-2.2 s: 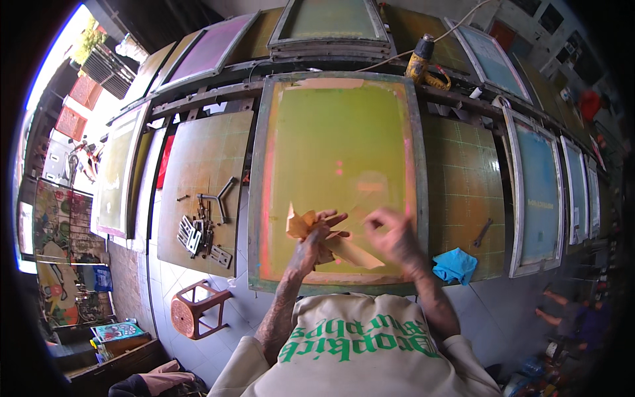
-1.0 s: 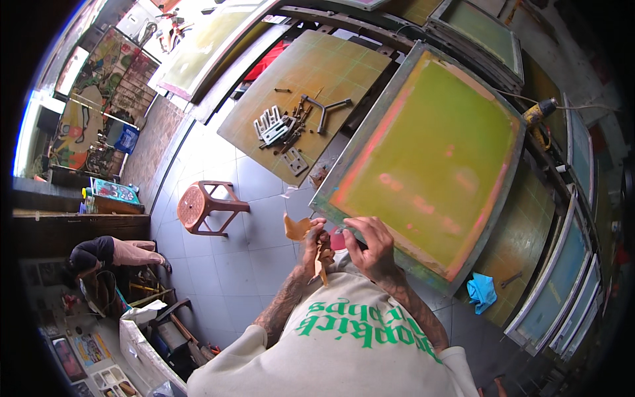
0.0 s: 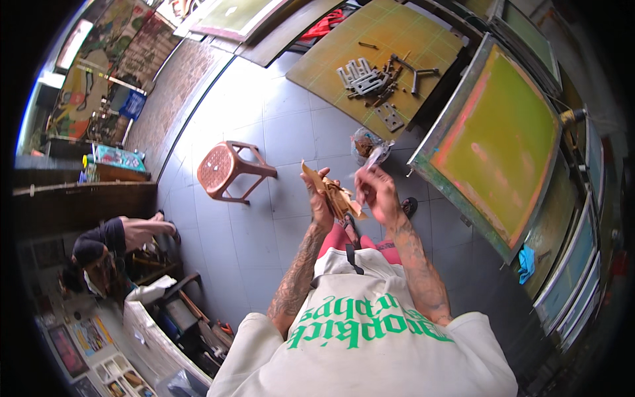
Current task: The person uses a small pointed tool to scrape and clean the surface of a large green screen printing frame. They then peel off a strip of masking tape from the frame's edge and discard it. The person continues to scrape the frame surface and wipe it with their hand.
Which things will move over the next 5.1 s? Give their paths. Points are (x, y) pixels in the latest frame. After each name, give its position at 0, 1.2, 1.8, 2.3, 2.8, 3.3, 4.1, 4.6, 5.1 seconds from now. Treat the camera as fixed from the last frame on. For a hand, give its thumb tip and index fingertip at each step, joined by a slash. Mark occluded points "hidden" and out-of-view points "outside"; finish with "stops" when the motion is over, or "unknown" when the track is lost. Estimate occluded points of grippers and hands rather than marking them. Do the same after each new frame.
crumpled wad of brown tape: (335, 195) (359, 184) (336, 186) (336, 199) (341, 201) (335, 228) (331, 216) (359, 203) (372, 148)
left hand: (300, 176)/(328, 170) (362, 184)/(353, 168) (348, 188)/(343, 171) (341, 197)/(345, 179) (349, 201)/(348, 180) (354, 224)/(356, 216) (330, 223)/(338, 196) (337, 225)/(341, 208) (293, 302)/(288, 303)
right hand: (363, 170)/(361, 177) (369, 195)/(373, 190) (358, 213)/(368, 187) (368, 199)/(364, 195) (421, 216)/(421, 204) (359, 243)/(346, 226) (349, 235)/(340, 226) (369, 214)/(361, 211) (387, 158)/(384, 167)

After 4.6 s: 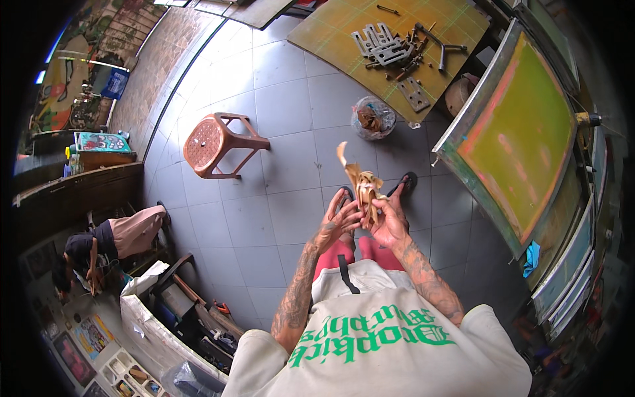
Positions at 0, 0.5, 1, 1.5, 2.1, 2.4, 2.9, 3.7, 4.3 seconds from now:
crumpled wad of brown tape: (364, 187) (374, 121) hidden hidden hidden hidden hidden hidden hidden
left hand: (341, 214)/(343, 191) (290, 287)/(286, 288) (298, 218)/(297, 216) (436, 89)/(440, 83) (481, 80)/(472, 59) (484, 77)/(479, 55) (508, 48)/(501, 31) (520, 55)/(512, 40) (520, 57)/(513, 41)
right hand: (376, 200)/(366, 195) (390, 133)/(386, 142) (375, 228)/(373, 223) (477, 226)/(470, 217) (529, 214)/(535, 210) (521, 221)/(525, 221) (559, 147)/(562, 143) (562, 112)/(562, 109) (562, 113)/(563, 111)

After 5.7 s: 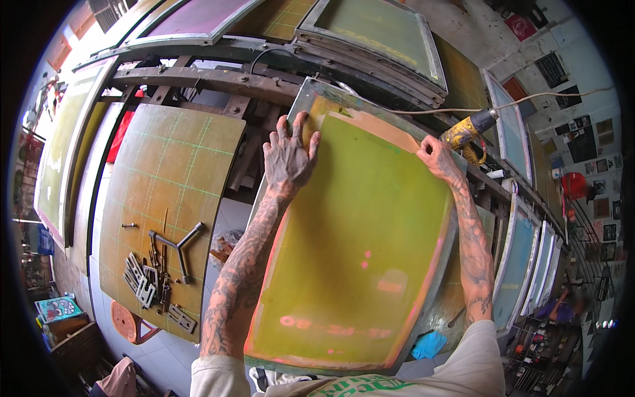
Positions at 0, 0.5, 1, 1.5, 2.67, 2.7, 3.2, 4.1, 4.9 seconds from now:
strip of tan masking tape: (384, 130) (385, 129) (386, 130) (378, 126) (255, 355) (253, 357) (311, 357) (227, 303) hidden
left hand: (316, 136)/(301, 114) (315, 136)/(299, 115) (319, 137)/(302, 114) (318, 137)/(303, 114) (315, 135)/(299, 110) (315, 135)/(299, 109) (302, 349)/(308, 335) (227, 305)/(232, 310) (216, 293)/(218, 286)
right hand: (419, 151)/(425, 151) (412, 151)/(418, 153) (415, 136)/(425, 142) (408, 141)/(415, 148) (271, 367)/(281, 364) (273, 369)/(283, 367) (304, 349)/(316, 347) (395, 323)/(393, 318) (428, 333)/(427, 329)

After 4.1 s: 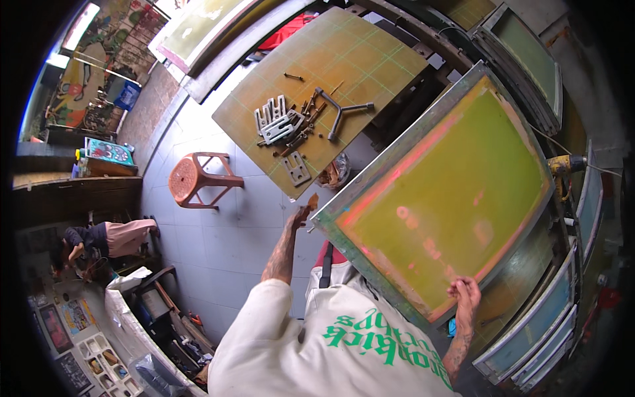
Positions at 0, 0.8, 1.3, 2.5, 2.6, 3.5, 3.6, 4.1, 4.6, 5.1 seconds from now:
left hand: (310, 206)/(309, 214) (313, 187)/(314, 185) (287, 202)/(299, 206) (322, 190)/(323, 190) (325, 190)/(325, 194) (320, 188)/(316, 194) (319, 187)/(315, 194) (298, 224)/(299, 224) (305, 209)/(307, 220) (308, 203)/(302, 216)
right hand: (460, 281)/(459, 277) (463, 322)/(463, 318) (462, 315)/(463, 310) (329, 341)/(334, 341) (324, 343)/(329, 343) (320, 339)/(325, 341) (320, 339)/(324, 340) (330, 329)/(330, 328) (425, 335)/(409, 324) (426, 329)/(407, 330)

